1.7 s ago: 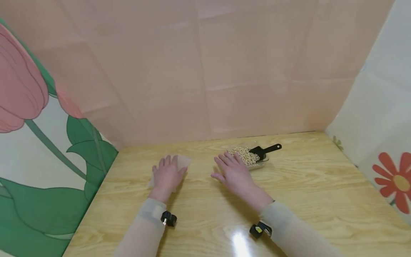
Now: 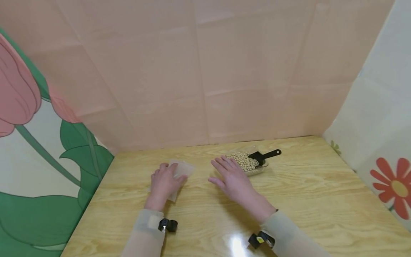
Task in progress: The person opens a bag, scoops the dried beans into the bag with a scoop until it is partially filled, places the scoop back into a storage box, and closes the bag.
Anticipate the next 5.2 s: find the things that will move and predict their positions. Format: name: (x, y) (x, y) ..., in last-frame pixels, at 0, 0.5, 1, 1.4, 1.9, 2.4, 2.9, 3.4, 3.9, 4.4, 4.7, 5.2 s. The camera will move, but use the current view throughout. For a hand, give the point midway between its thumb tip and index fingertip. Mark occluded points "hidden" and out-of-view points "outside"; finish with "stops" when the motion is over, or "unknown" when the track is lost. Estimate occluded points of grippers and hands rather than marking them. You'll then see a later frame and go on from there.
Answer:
clear plastic zip bag: (177, 176) (183, 170) (187, 167) (193, 164) (197, 164) (201, 163) (201, 163) (203, 163) (201, 161) (198, 161) stops
left hand: (189, 170) (196, 168) (200, 167) (204, 168) (207, 170) (208, 172) (209, 172) (207, 173) (207, 164) (211, 163) (212, 165) (211, 167)
right hand: (218, 170) (219, 167) (220, 163) (223, 159) (224, 159) (224, 162) (223, 167) (222, 169) (221, 168) (217, 168) (215, 170) (214, 171)

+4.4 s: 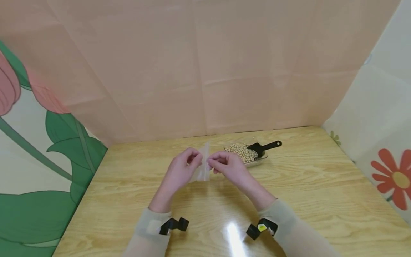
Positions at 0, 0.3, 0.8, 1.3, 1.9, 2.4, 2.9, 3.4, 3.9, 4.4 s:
right hand: (216, 162) (214, 164) (213, 165) (214, 163) (212, 162) (212, 162) (214, 161) (215, 161) (220, 159) (225, 157)

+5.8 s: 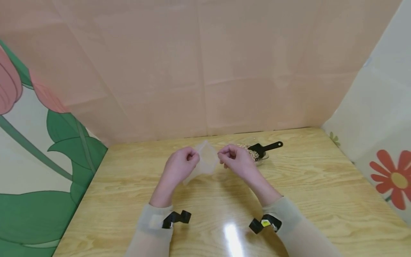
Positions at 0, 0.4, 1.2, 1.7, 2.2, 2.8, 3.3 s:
right hand: (226, 156) (229, 156) (247, 149) (261, 144) (272, 143) (275, 146) (276, 148)

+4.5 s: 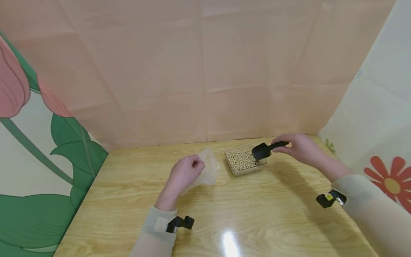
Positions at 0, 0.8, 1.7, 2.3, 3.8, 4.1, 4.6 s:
black plastic scoop: (267, 148) (264, 155) (261, 158) (263, 157) (263, 154) (260, 153) (243, 158)
right hand: (280, 148) (275, 154) (272, 158) (275, 156) (277, 156) (275, 154) (260, 159)

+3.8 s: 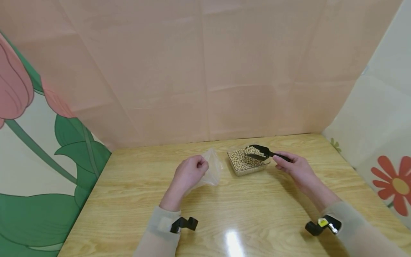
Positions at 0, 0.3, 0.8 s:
black plastic scoop: (266, 153) (263, 152) (245, 158)
right hand: (281, 156) (279, 154) (263, 158)

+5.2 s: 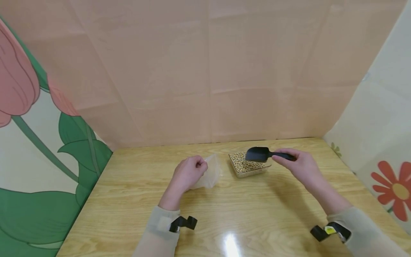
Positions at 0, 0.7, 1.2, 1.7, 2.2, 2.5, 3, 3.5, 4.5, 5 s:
black plastic scoop: (266, 154) (274, 155) (271, 157) (268, 158) (266, 159) (265, 160) (263, 160) (261, 161) stops
right hand: (281, 154) (286, 154) (283, 155) (280, 156) (277, 158) (276, 160) (274, 161) stops

